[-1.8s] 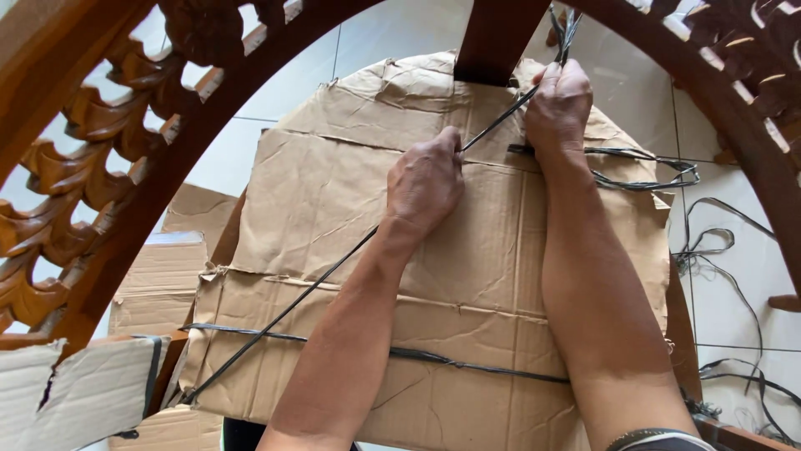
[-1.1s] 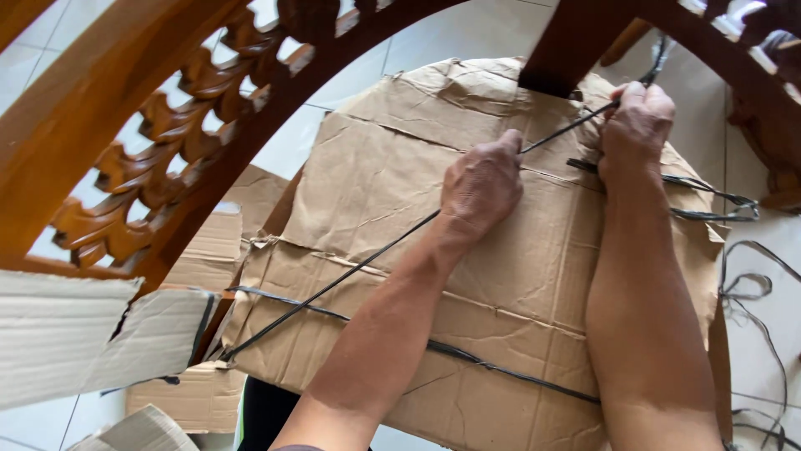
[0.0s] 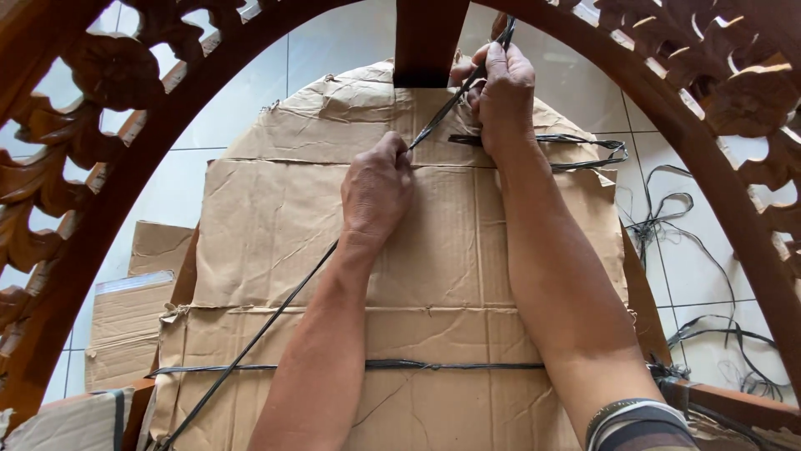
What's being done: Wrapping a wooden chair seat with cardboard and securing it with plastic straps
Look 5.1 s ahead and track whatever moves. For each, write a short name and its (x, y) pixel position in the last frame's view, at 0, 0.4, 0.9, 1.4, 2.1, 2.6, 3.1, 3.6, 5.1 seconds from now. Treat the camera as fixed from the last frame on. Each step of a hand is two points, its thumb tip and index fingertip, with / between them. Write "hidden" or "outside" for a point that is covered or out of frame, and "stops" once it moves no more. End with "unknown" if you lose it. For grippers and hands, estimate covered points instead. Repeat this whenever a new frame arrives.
black plastic strap: (425, 132) (368, 115) (415, 116) (438, 136) (427, 132) (409, 162) (396, 168) (392, 182) (540, 301)
left hand: (400, 161)/(403, 159) (366, 137)/(371, 146) (405, 142)/(407, 144) (421, 158)/(423, 159) (411, 151)/(401, 148) (344, 8)/(363, 42) (336, 42)/(336, 51) (456, 334)/(453, 337) outside
right hand: (494, 49)/(482, 58) (483, 69)/(471, 97) (442, 70)/(428, 97) (466, 65)/(457, 60) (445, 77)/(425, 60) (451, 74)/(432, 65) (452, 77)/(456, 52) (463, 63)/(492, 45) outside

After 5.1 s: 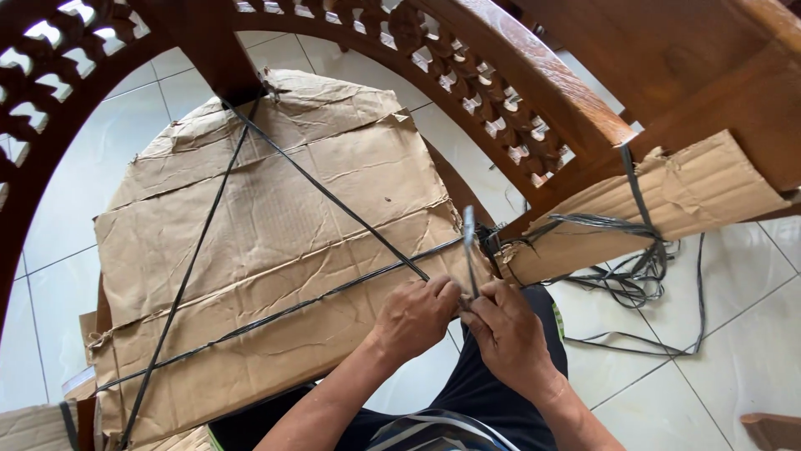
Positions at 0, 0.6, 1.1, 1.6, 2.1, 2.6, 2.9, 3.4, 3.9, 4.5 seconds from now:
black plastic strap: (338, 203) (364, 197) (337, 198) (306, 224) (304, 249) (247, 287) (269, 288) (225, 316) (229, 304) (308, 277)
left hand: (459, 297)/(447, 296) (469, 279)/(467, 253) (410, 275)/(413, 255) (384, 287)/(380, 269) (332, 302)/(328, 286) (224, 363)/(259, 329) (267, 365)/(270, 336) (213, 349)/(162, 351) (224, 336)/(229, 332) (296, 348)/(302, 346)
right hand: (466, 315)/(469, 311) (536, 313)/(524, 338) (509, 366)/(509, 378) (522, 361)/(502, 370) (458, 304)/(452, 282) (370, 297)/(376, 282) (374, 290)/(384, 284) (380, 295)/(386, 291) (372, 293)/(366, 283) (328, 304)/(331, 302)

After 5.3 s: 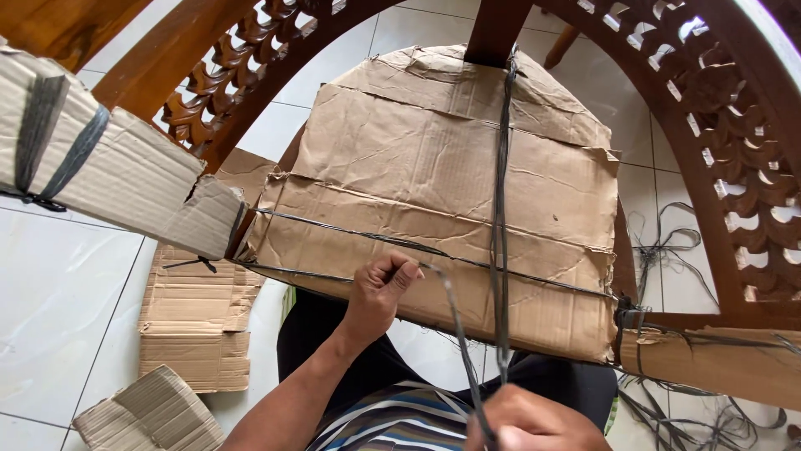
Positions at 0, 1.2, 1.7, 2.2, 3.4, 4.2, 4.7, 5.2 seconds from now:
black plastic strap: (499, 269) (516, 190) (461, 178) (471, 185) (524, 134) (511, 203) (547, 194) (503, 134)
left hand: (419, 274)/(420, 280) (363, 151)/(383, 155) (492, 241)/(478, 238) (436, 174)/(427, 184) (449, 124)/(448, 138) (487, 69)/(498, 83) (489, 89)/(489, 94) (488, 87)/(487, 83)
right hand: (496, 439)/outside (548, 193)/(550, 196) (470, 184)/(465, 192) (646, 178)/(625, 180) (593, 148)/(570, 156) (524, 146)/(512, 161) (598, 142)/(595, 142) (548, 46)/(545, 46)

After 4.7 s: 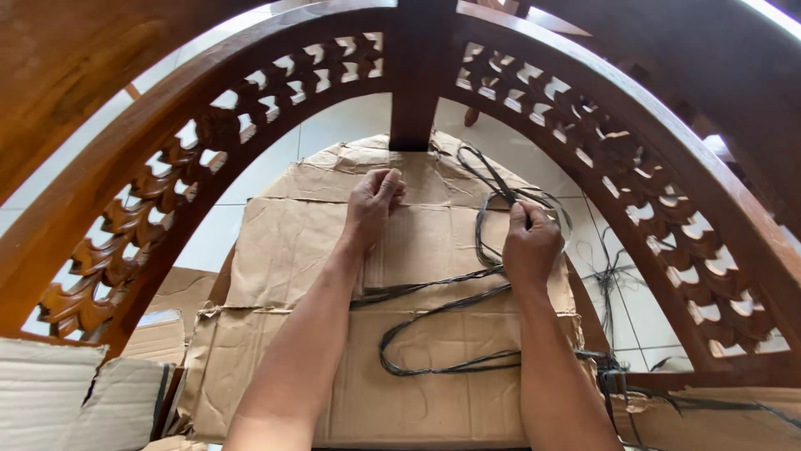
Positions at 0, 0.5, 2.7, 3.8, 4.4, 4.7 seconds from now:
black plastic strap: (482, 263) (427, 199) (427, 374) (432, 319) (416, 302) (409, 301)
left hand: (395, 171)/(399, 173) (394, 171)/(394, 162) outside/(363, 443) (427, 383)/(434, 360) (421, 374)/(424, 358) (419, 374)/(426, 356)
right hand: (516, 203)/(513, 202) (445, 109)/(442, 109) (360, 296)/(338, 289) (492, 203)/(502, 180) (505, 136)/(509, 135) (490, 166)/(517, 173)

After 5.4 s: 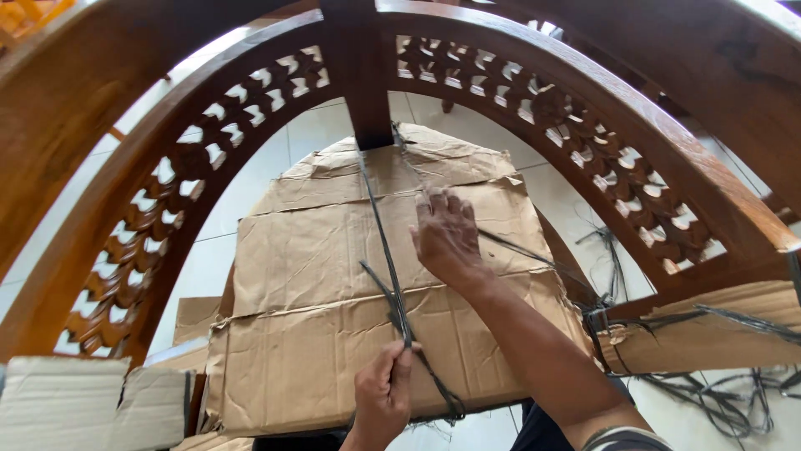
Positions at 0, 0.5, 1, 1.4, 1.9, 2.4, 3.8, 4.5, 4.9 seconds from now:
black plastic strap: (394, 282) (354, 294) (360, 292) (359, 294) (369, 296) (337, 294) (280, 331) (196, 418) outside
left hand: (410, 362)/(418, 351) (357, 410)/(368, 404) (359, 412)/(362, 400) (361, 408)/(365, 400) (375, 408)/(381, 400) (336, 434)/(343, 424) outside outside outside
right hand: (411, 227)/(421, 203) (364, 264)/(347, 237) (452, 208)/(462, 186) (473, 242)/(487, 223) (496, 270)/(508, 243) (333, 410)/(333, 391) outside outside outside

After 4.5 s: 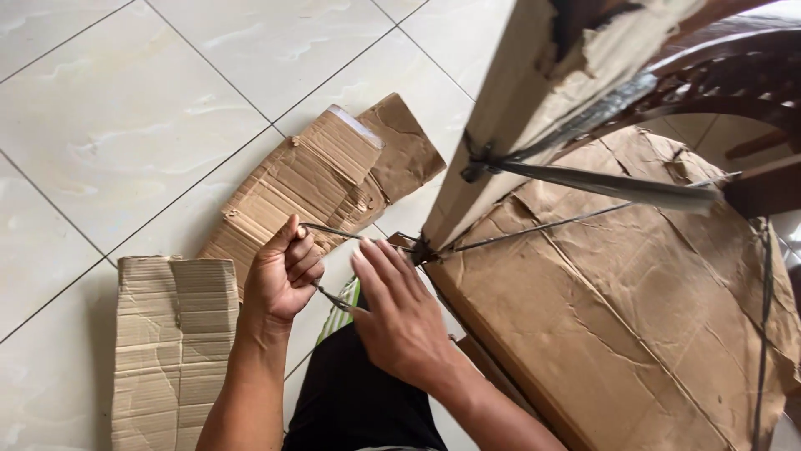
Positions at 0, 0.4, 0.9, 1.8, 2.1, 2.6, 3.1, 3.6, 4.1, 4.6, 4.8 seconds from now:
black plastic strap: (457, 248) (318, 296) (344, 251) (480, 186) (470, 179) (599, 233) (610, 327) (633, 341) (721, 405) (707, 396) (740, 419)
left hand: (289, 219)/(298, 233) (171, 221)/(184, 227) (320, 243)/(350, 254) (374, 152)/(392, 153) (369, 177)/(372, 175) unknown
right hand: (354, 299)/(358, 251) (315, 306)/(328, 290) (340, 261)/(343, 278) (487, 265)/(481, 247) (508, 218)/(528, 181) (717, 311)/(703, 324) outside outside (797, 443)/(770, 426) (773, 427)/(759, 416) outside

